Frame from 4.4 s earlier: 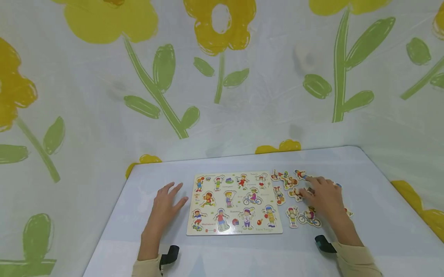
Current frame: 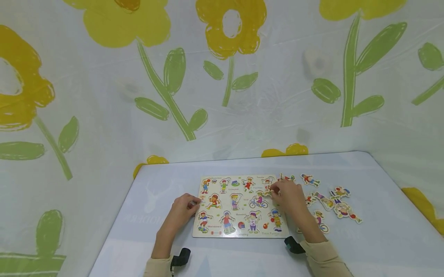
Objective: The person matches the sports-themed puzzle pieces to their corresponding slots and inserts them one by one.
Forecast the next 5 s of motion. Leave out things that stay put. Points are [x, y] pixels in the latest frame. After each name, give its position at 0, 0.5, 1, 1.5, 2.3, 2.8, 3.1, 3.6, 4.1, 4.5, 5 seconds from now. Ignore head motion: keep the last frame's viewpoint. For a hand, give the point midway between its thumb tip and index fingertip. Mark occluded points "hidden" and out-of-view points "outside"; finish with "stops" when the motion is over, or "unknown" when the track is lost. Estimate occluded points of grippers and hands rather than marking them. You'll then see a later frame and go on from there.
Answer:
running child puzzle piece: [269, 192] [263, 193] [259, 196] [252, 197] [245, 200] [238, 202] [234, 203] [227, 205] [222, 205] [218, 205] [216, 204]
right hand: [271, 192] [266, 194] [261, 195] [253, 197] [246, 199] [238, 200] [233, 202] [226, 203] [221, 204] [218, 203] [215, 204]

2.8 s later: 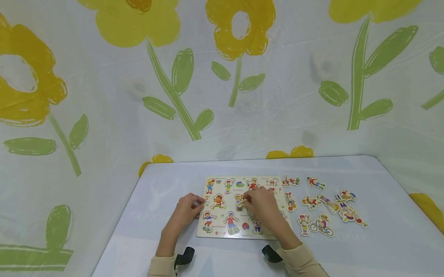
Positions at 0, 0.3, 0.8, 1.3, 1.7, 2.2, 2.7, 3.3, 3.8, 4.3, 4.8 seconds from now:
running child puzzle piece: [243, 203] [238, 203] [231, 205] [226, 205] [223, 205] [220, 204] stops
right hand: [243, 201] [238, 202] [231, 204] [225, 204] [222, 203] [219, 204] [216, 202] [215, 203] [217, 204] [225, 210] [246, 202]

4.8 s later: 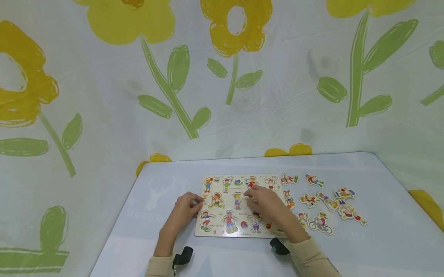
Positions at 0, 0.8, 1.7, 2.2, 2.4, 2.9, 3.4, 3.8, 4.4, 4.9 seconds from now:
basketball player puzzle piece: [289, 199] [289, 199] [289, 199] [292, 197] [293, 198] [292, 197] [291, 197] [290, 198] [286, 200] [279, 204]
right hand: [244, 201] [272, 196] [286, 200] [294, 199] [294, 200] [290, 200] [289, 201] [289, 200] [283, 201] [276, 204]

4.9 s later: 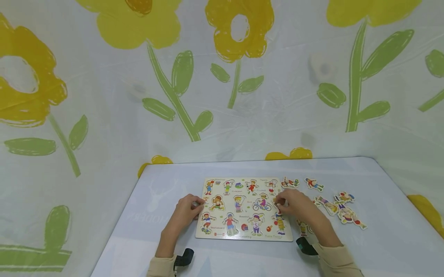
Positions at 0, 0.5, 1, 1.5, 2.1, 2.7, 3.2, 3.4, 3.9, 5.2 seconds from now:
basketball player puzzle piece: [280, 206] [276, 207] [265, 209] [249, 211] [236, 216] [225, 219] [220, 211] [218, 204] [214, 194] [208, 188]
right hand: [276, 207] [273, 208] [262, 211] [246, 213] [233, 218] [221, 222] [217, 214] [214, 207] [212, 195] [206, 188]

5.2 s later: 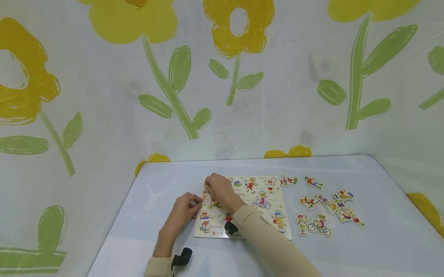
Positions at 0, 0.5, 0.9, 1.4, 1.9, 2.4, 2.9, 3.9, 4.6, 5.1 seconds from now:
right hand: [205, 186] [205, 186] [204, 186] [226, 189] [246, 189] [265, 184] [276, 181] [290, 184] stops

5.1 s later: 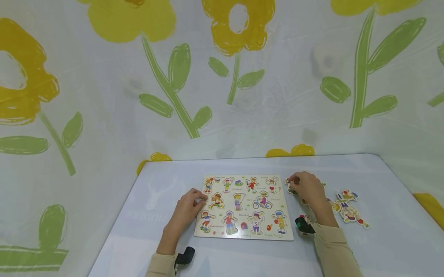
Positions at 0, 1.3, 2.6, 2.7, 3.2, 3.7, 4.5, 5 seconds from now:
skateboarder puzzle piece: [292, 186] [265, 194] [234, 212] [231, 213] [217, 219] [207, 222] stops
right hand: [289, 184] [263, 189] [231, 208] [228, 209] [215, 216] [205, 218] [203, 219] [204, 223]

